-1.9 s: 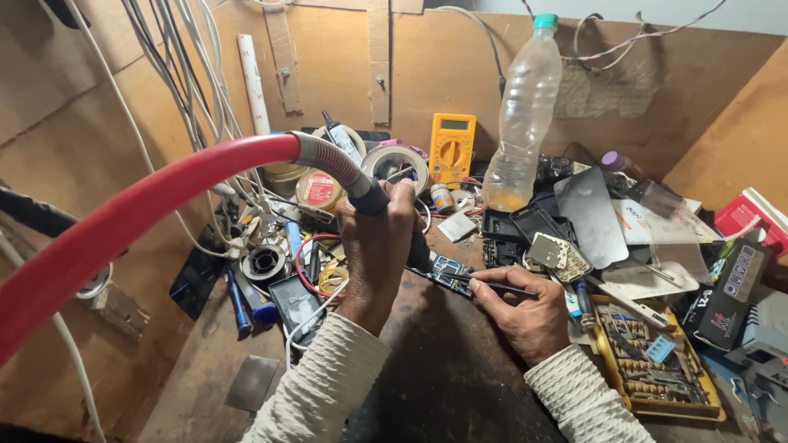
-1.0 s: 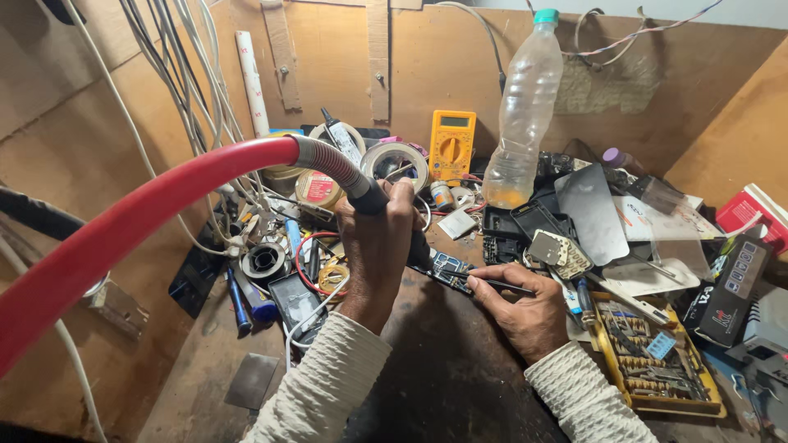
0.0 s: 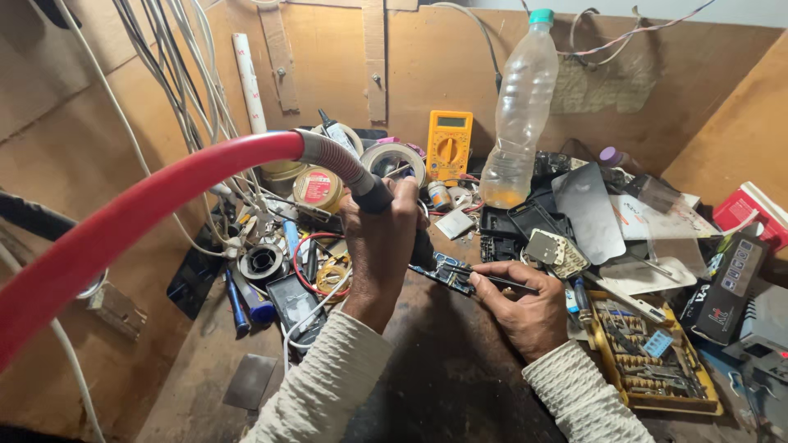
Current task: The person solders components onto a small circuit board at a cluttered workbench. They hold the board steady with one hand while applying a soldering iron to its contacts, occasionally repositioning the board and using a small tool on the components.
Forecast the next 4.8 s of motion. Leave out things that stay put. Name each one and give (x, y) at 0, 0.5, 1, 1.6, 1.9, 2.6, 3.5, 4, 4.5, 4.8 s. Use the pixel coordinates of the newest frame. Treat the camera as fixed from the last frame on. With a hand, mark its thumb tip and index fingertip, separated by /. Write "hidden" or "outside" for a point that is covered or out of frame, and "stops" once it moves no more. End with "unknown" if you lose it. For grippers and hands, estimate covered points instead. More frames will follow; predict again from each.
left hand: (408, 180)/(414, 207) (406, 178)/(412, 206) (397, 177)/(406, 200) (407, 182)/(415, 205) (399, 176)/(405, 201) (406, 179)/(413, 202) (399, 177)/(407, 203) (396, 175)/(399, 196) (398, 179)/(403, 201) (402, 177)/(408, 201)

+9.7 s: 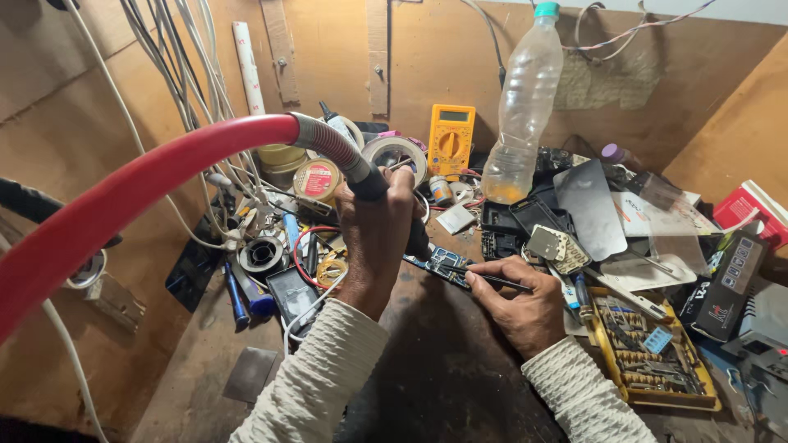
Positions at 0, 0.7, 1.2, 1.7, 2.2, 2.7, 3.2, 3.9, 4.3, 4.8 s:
hot air gun with red hose: (368, 185) (367, 185) (367, 187) (366, 184) (371, 180) (377, 169) (409, 170) (395, 154) (389, 160) (395, 162)
black tweezers: (489, 277) (491, 276) (500, 267) (489, 276) (489, 277) (492, 275) (503, 267) (502, 270) (495, 271) (499, 264)
left hand: (405, 172)/(410, 193) (406, 171)/(411, 193) (405, 173)/(412, 195) (405, 171)/(410, 193) (408, 170)/(415, 194) (413, 163)/(421, 188) (445, 166)/(445, 185) (428, 150)/(428, 159) (421, 153)/(423, 161) (426, 156)/(428, 173)
right hand: (471, 278)/(472, 270) (472, 277)/(472, 269) (488, 264)/(492, 256) (473, 277)/(472, 268) (472, 276)/(472, 268) (476, 275)/(476, 265) (488, 265)/(494, 255) (485, 272)/(487, 263) (478, 270)/(481, 262) (478, 263)/(480, 258)

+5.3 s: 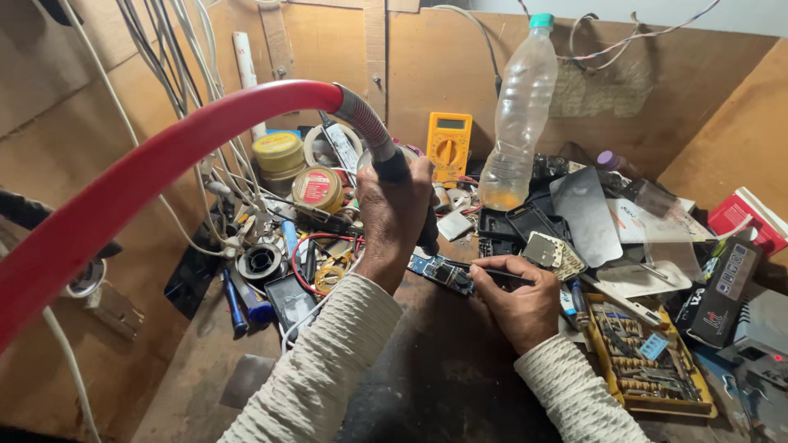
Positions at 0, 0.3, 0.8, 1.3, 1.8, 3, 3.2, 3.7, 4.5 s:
left hand: (421, 161)/(423, 171) (421, 160)/(425, 173) (424, 164)/(425, 176) (423, 163)/(427, 181) (421, 165)/(423, 175) (419, 164)/(422, 182) (419, 165)/(420, 184) (416, 169)/(417, 182) (414, 170)/(419, 189)
right hand: (473, 270)/(473, 265) (473, 271)/(473, 266) (470, 270)/(472, 266) (474, 269)/(474, 263) (485, 263)/(490, 258) (470, 273)/(474, 268) (470, 273)/(473, 269) (470, 274)/(472, 269) (482, 265)/(485, 261)

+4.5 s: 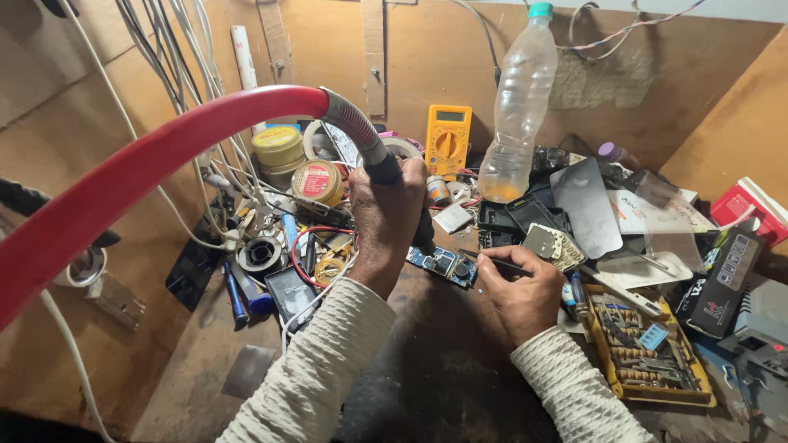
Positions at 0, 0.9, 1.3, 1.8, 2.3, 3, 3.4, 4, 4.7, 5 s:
right hand: (482, 258)/(485, 254) (468, 266)/(469, 262) (468, 266)/(470, 262) (470, 264)/(471, 259) (480, 258)/(484, 254) (470, 269)/(472, 265) stops

